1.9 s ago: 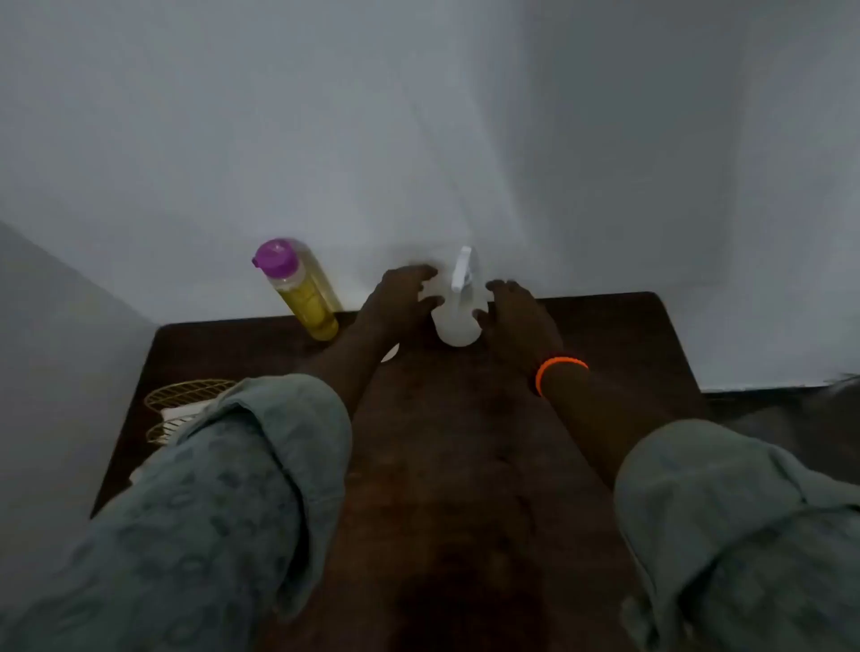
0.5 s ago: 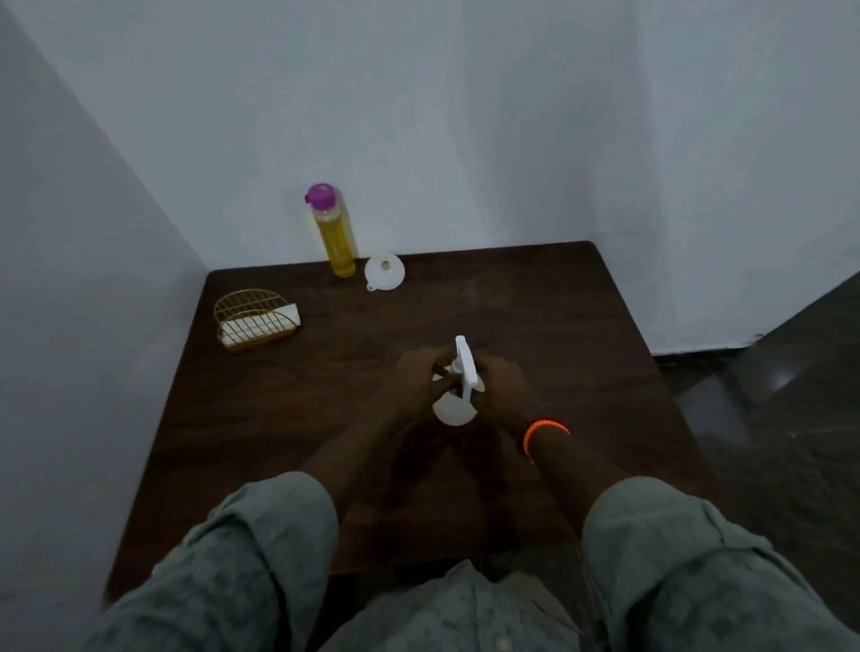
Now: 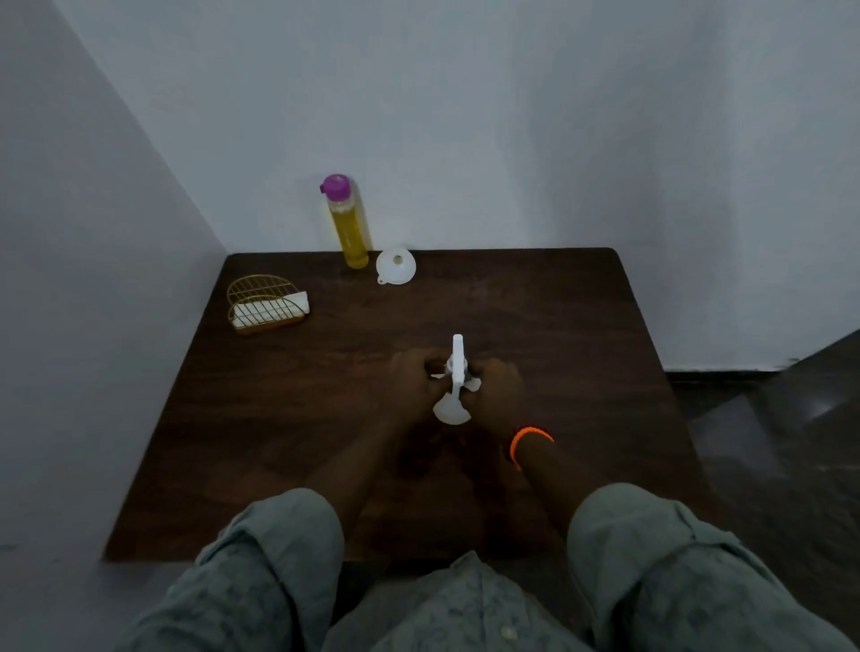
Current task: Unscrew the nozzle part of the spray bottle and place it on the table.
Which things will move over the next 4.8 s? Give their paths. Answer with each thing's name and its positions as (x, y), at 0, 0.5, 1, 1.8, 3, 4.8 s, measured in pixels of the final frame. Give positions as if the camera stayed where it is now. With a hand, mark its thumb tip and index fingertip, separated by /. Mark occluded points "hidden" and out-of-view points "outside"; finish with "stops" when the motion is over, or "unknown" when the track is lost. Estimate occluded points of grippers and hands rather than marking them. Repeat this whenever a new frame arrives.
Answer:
white trigger nozzle with tube: (458, 362) (456, 360) (456, 361) (457, 360) (486, 468) (324, 445)
left hand: (452, 374)/(446, 373) (446, 381)/(440, 366) (466, 367)/(447, 365) (408, 387)/(411, 389) (483, 459)/(499, 424) (336, 463)/(323, 434)
right hand: (459, 384)/(465, 390) (453, 376)/(460, 390) (455, 374)/(462, 385) (458, 381)/(466, 386) (454, 378)/(465, 378) (442, 382)/(459, 374)

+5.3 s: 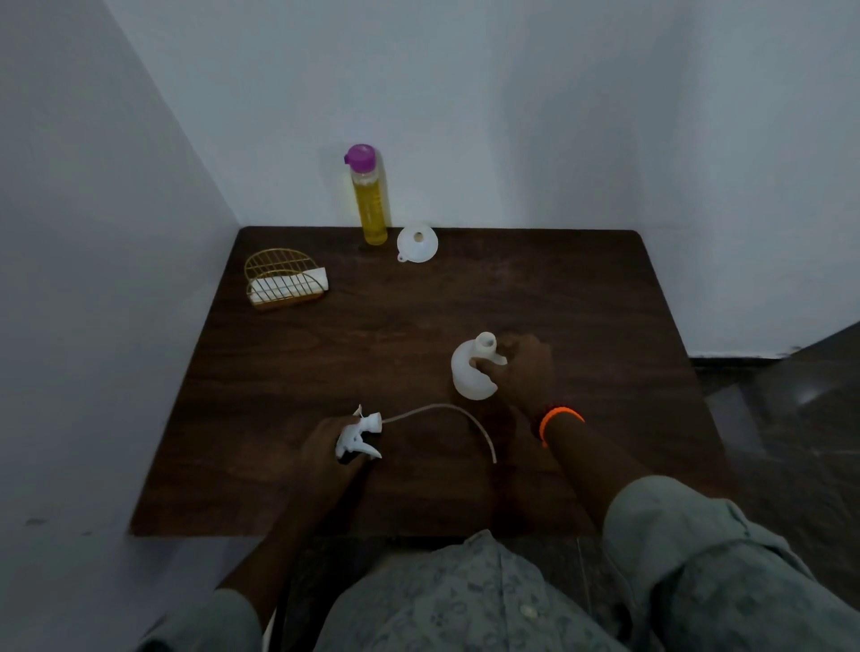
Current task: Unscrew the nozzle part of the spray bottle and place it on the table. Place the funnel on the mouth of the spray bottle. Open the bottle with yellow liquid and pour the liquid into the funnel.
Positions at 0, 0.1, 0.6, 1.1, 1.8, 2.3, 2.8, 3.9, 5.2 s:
white plastic funnel: (417, 243) (417, 243) (417, 243) (417, 243) (420, 240) (459, 251) (489, 295) (491, 322) (489, 324)
left hand: (366, 428)/(371, 420) (350, 438)/(347, 412) (382, 456)/(361, 423) (408, 315)/(398, 311) (410, 247)/(406, 242) (435, 249)/(435, 244) (456, 288)/(462, 288) (461, 308)/(463, 314) (376, 170)/(352, 154)
right hand: (472, 362)/(487, 354) (471, 363)/(488, 356) (490, 382)/(497, 345) (516, 312)/(515, 297) (447, 258)/(440, 235) (490, 235)/(485, 235) (522, 283)/(523, 285) (526, 295)/(530, 325) (373, 206)/(377, 195)

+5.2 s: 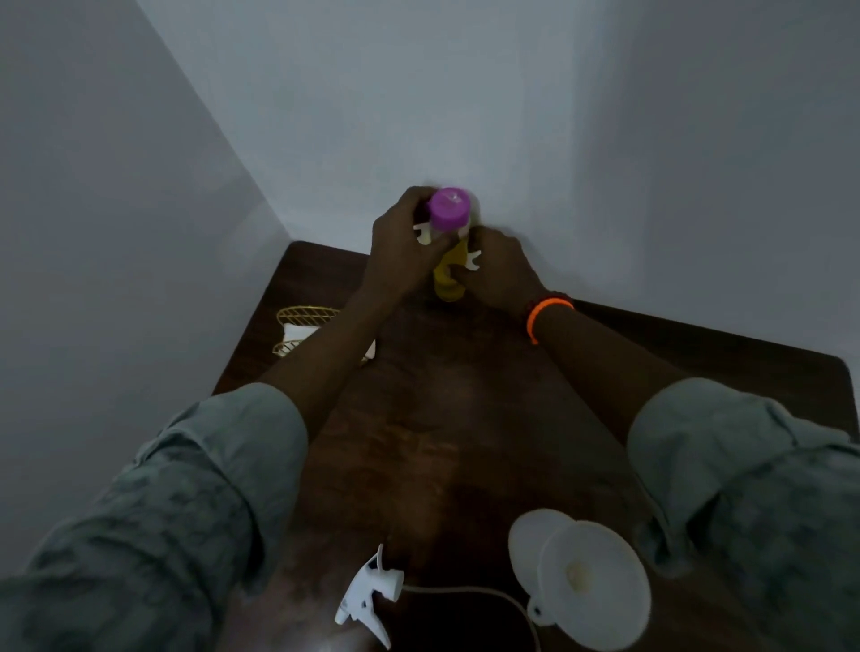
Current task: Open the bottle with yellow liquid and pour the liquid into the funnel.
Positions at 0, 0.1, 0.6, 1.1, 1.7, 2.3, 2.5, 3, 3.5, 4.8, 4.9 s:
tall clear bottle for yellow liquid: (450, 262) (449, 265) (470, 341) (508, 424) (507, 451) (507, 453) (545, 445) (523, 461) (542, 411) (689, 470) (707, 499)
purple bottle cap: (449, 207) (448, 213) (473, 273) (527, 386) (524, 467) (564, 493) (636, 498) (541, 477) (409, 433) hidden hidden
left hand: (466, 234)/(437, 200) (461, 237)/(436, 206) (493, 318)/(470, 247) (565, 412)/(534, 306) (630, 495)/(539, 301) (647, 512)/(582, 334) (602, 510)/(548, 347) (624, 486)/(560, 349) (453, 434)/(422, 381) (527, 558)/(517, 589) (540, 571)/(540, 597)
right hand: (452, 271)/(462, 251) (450, 272)/(461, 253) (447, 345)/(457, 296) (478, 423)/(503, 379) (468, 483)/(513, 394) (481, 475)/(521, 404) (508, 475)/(552, 407) (472, 509)/(512, 422) (502, 454)/(538, 390) (658, 518)/(700, 453) (675, 547)/(717, 482)

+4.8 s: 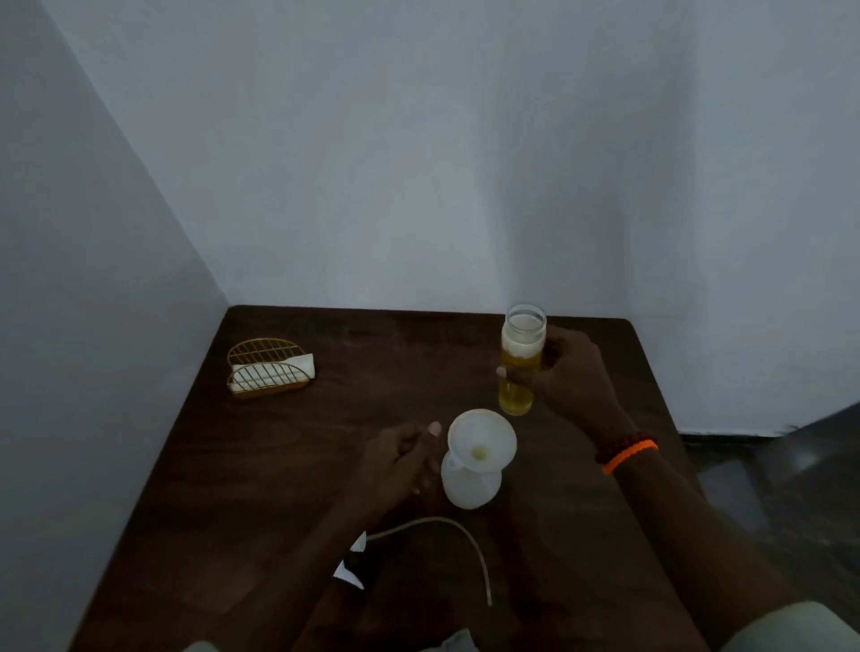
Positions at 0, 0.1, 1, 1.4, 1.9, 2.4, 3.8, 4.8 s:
tall clear bottle for yellow liquid: (520, 360) (533, 374) (549, 415) (552, 411) (548, 414) (549, 411) (554, 410) (556, 405)
left hand: (437, 425)/(438, 456) (445, 429)/(452, 453) (457, 434)/(467, 435) stops
right hand: (500, 375)/(515, 340) (512, 388)/(527, 353) (535, 438)/(536, 381) (536, 435)/(527, 379) (534, 435)/(519, 382) (538, 436)/(517, 381) (544, 438)/(525, 390) (549, 433)/(525, 386)

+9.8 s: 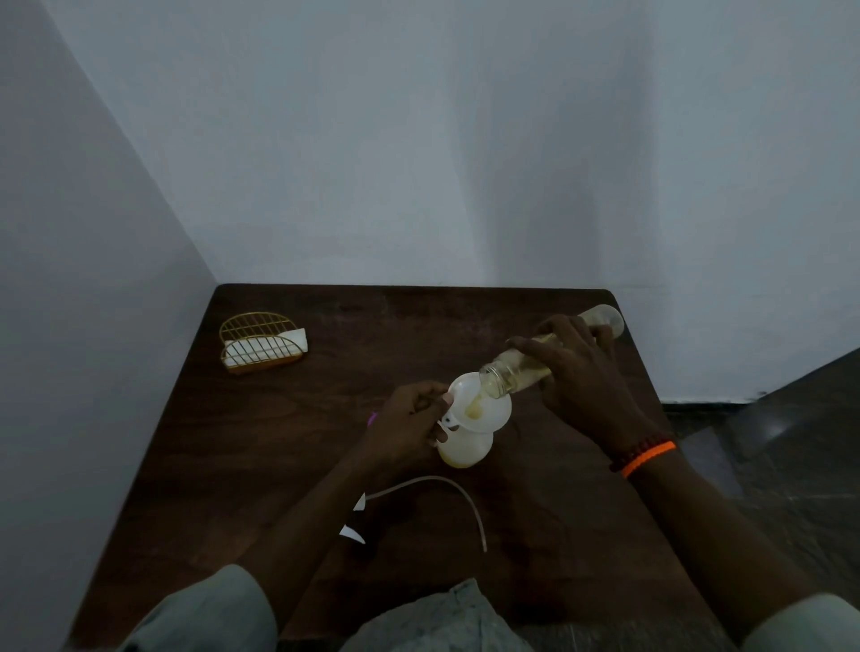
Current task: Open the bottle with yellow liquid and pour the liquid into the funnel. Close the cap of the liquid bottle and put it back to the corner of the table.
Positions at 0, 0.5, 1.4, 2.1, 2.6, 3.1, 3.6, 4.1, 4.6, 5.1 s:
tall clear bottle for yellow liquid: (550, 354) (549, 353) (551, 352) (536, 376) (538, 380) (538, 390) (544, 386) (558, 382) (558, 382) (551, 376)
purple bottle cap: (371, 418) (371, 418) (371, 418) (371, 418) (378, 421) (383, 423) (428, 335) (573, 335) (578, 330) (574, 320)
left hand: (449, 395)/(461, 398) (449, 394)/(460, 399) (449, 396)/(461, 398) (448, 398)/(459, 401) (431, 378)/(444, 395) (399, 439)/(378, 419) (439, 352)/(425, 320) (572, 358)/(580, 312) (600, 355)/(605, 312) (600, 346)/(592, 293)
right hand: (544, 381)/(519, 342) (544, 380)/(519, 342) (544, 380)/(520, 341) (527, 394)/(514, 351) (520, 401)/(531, 360) (520, 405)/(530, 368) (526, 399)/(539, 363) (536, 388)/(551, 355) (534, 383)/(552, 351) (534, 376)/(549, 353)

